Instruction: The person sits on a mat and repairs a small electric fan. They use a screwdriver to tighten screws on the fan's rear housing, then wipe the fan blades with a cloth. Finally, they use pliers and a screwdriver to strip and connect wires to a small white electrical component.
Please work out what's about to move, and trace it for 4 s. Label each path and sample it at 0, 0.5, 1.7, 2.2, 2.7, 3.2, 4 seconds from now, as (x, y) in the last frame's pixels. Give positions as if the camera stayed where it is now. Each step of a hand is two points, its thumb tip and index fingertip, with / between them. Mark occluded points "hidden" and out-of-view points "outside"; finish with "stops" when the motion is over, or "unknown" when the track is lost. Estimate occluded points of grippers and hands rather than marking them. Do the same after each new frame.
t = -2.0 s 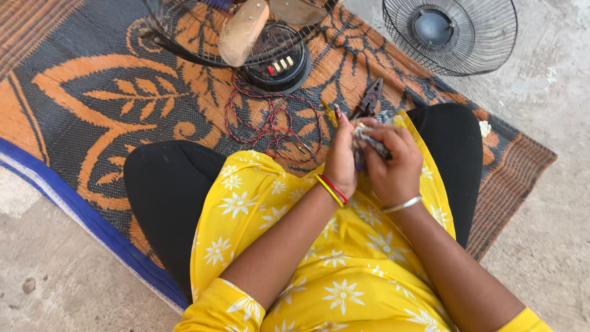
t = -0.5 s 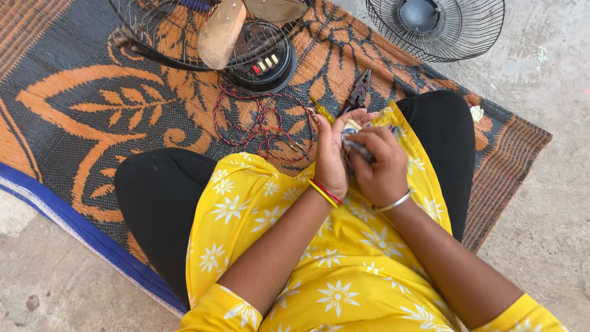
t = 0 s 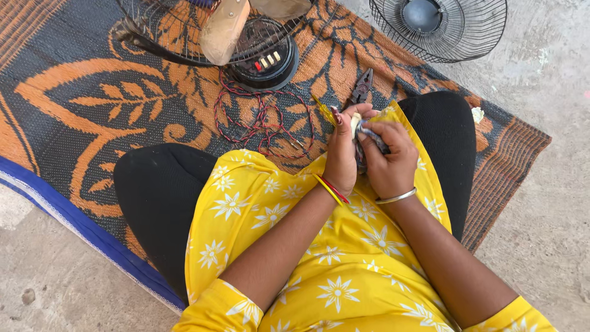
blue checkered cloth: (368, 141) (369, 144) (351, 149) (370, 129) (414, 103) (417, 97) (415, 102)
white plastic plug half: (356, 123) (358, 126) (322, 99) (315, 93) stops
white plastic plug half: (478, 114) (478, 114) (478, 114) (478, 114) hidden hidden (423, 72)
left hand: (335, 117)/(367, 109) (336, 118)/(370, 115) (323, 103)/(320, 95) (363, 85)/(358, 76) (475, 115)/(476, 96) (478, 117)/(473, 108) (408, 82)/(413, 75)
right hand: (362, 135)/(367, 126) (363, 143)/(367, 133) (357, 113)/(362, 108) (380, 87)/(382, 77) (478, 109)/(488, 122) (456, 118)/(472, 127) (431, 78)/(437, 71)

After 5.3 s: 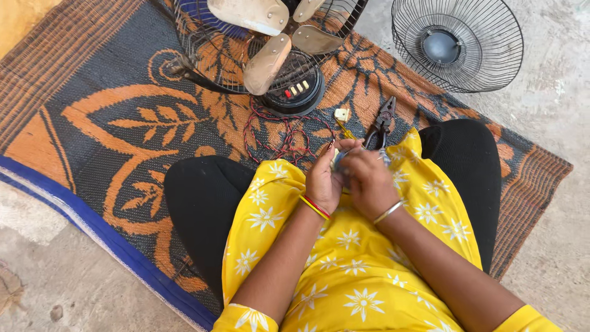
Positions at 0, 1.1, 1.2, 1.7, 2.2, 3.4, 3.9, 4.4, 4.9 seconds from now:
blue checkered cloth: (342, 166) (346, 175) (344, 172) (351, 186) (350, 187) (344, 185) (342, 172) (366, 155) (379, 132)
white plastic plug half: (335, 157) (339, 157) (340, 155) (342, 162) (341, 163) (336, 164) (335, 152) (335, 142) (317, 148)
left hand: (331, 147)/(352, 143) (327, 146)/(356, 142) (322, 147)/(355, 144) (320, 150)/(352, 152) (319, 153)/(349, 155) (329, 152)/(355, 147) (326, 154)/(351, 148) (321, 127)/(343, 127) (326, 145)/(326, 145)
right hand: (353, 175)/(343, 163) (344, 182)/(339, 169) (343, 174)/(343, 162) (345, 174)/(348, 168) (344, 175)/(349, 172) (346, 174)/(345, 168) (344, 171)/(344, 165) (374, 118)/(377, 117) (409, 94)/(408, 94)

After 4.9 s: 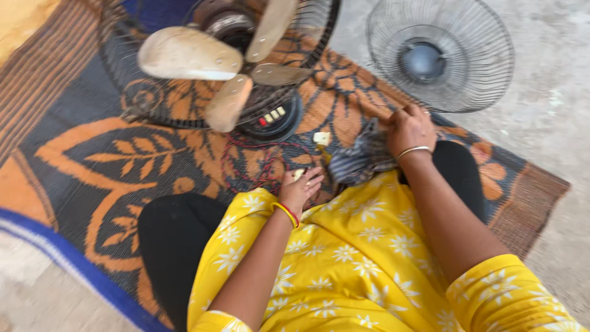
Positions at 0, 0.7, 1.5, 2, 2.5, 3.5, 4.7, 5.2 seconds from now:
blue checkered cloth: (361, 159) (382, 142) stops
white plastic plug half: (322, 137) (322, 137) (322, 137) (318, 144) (315, 152) (300, 157) stops
white plastic plug half: (299, 174) (300, 177) (291, 178) (286, 183) (291, 180) (292, 183) (305, 187) (305, 189)
yellow screwdriver: (327, 160) (334, 146) (321, 167) (308, 169) stops
left hand: (308, 171)/(310, 169) (307, 185)/(300, 166) (299, 177)/(296, 170) (279, 174)/(292, 172) (278, 172)/(294, 168) (280, 173)/(297, 173) (299, 181)/(309, 178) (300, 181)/(311, 178)
right hand: (391, 121)/(390, 120) (340, 148)/(332, 126) (341, 157)/(337, 152) (314, 200)/(311, 191) (328, 175)/(328, 168) (312, 184)/(318, 182) (311, 190)/(310, 190) (312, 192)/(315, 188)

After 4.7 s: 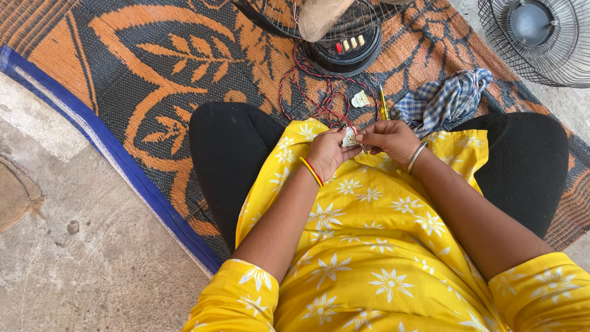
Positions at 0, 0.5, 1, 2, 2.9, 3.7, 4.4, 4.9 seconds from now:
white plastic plug half: (349, 137) (352, 138) (354, 136) (348, 123) (346, 114) (351, 119) stops
left hand: (345, 130)/(356, 129) (350, 127)/(359, 128) (350, 126)/(359, 127) (348, 112)/(354, 109) (356, 115)/(362, 107) (344, 108)/(356, 104) stops
right hand: (362, 137)/(359, 138) (361, 140)/(363, 138) (362, 135)/(361, 137) (361, 128)/(364, 119) (361, 133)/(362, 126) (359, 128)/(365, 121) (363, 130)/(369, 126) (362, 132)/(370, 128)

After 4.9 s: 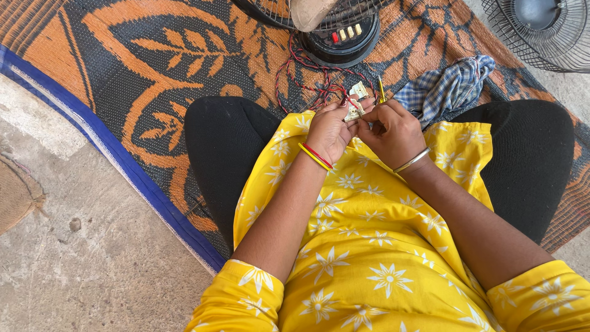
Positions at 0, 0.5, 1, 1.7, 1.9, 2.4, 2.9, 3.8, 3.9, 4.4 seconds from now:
white plastic plug half: (353, 111) (352, 109) (347, 105) (346, 103) (347, 100) (357, 103) (361, 100) (357, 105) stops
left hand: (347, 102)/(359, 96) (346, 101)/(358, 94) (360, 104)/(361, 95) (357, 105)/(359, 95) (357, 99)/(361, 89) (348, 94)/(359, 86) (352, 94)/(361, 82) (360, 94)/(364, 89) (359, 95)/(361, 88) (366, 97)/(365, 90)
right hand: (360, 126)/(369, 121) (361, 125)/(369, 122) (359, 127)/(367, 124) (358, 127)/(362, 120) (362, 124)/(365, 115) (367, 120)/(370, 112) (371, 113)/(377, 110) (366, 122)/(371, 118) stops

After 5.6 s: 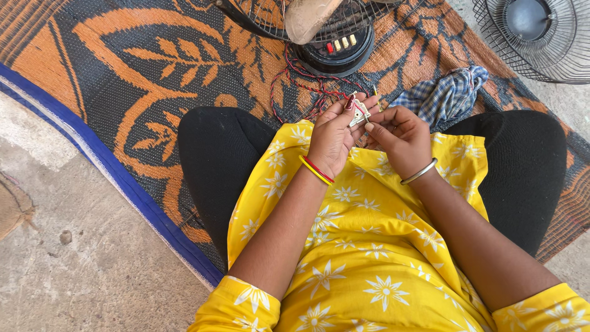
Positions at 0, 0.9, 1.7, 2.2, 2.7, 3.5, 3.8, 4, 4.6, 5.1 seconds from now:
white plastic plug half: (359, 113) (359, 112) (362, 110) (365, 110) (364, 112) (361, 114) (359, 113) (357, 112) (359, 113) (343, 118)
left hand: (351, 105)/(362, 95) (349, 104)/(365, 93) (351, 101)/(368, 91) (352, 102)/(367, 91) (356, 104)/(369, 94) (359, 113)/(367, 100) (358, 112)/(365, 99) (357, 112)/(363, 96) (361, 116)/(366, 98) (344, 123)/(350, 108)
right hand: (371, 126)/(371, 122) (379, 119)/(383, 114) (372, 124)/(378, 118) (369, 126)/(381, 122) (369, 129)/(383, 122) (366, 132)/(381, 124) (362, 135)/(373, 125) (359, 135)/(363, 128) (363, 136)/(364, 133) (380, 121)/(377, 120)

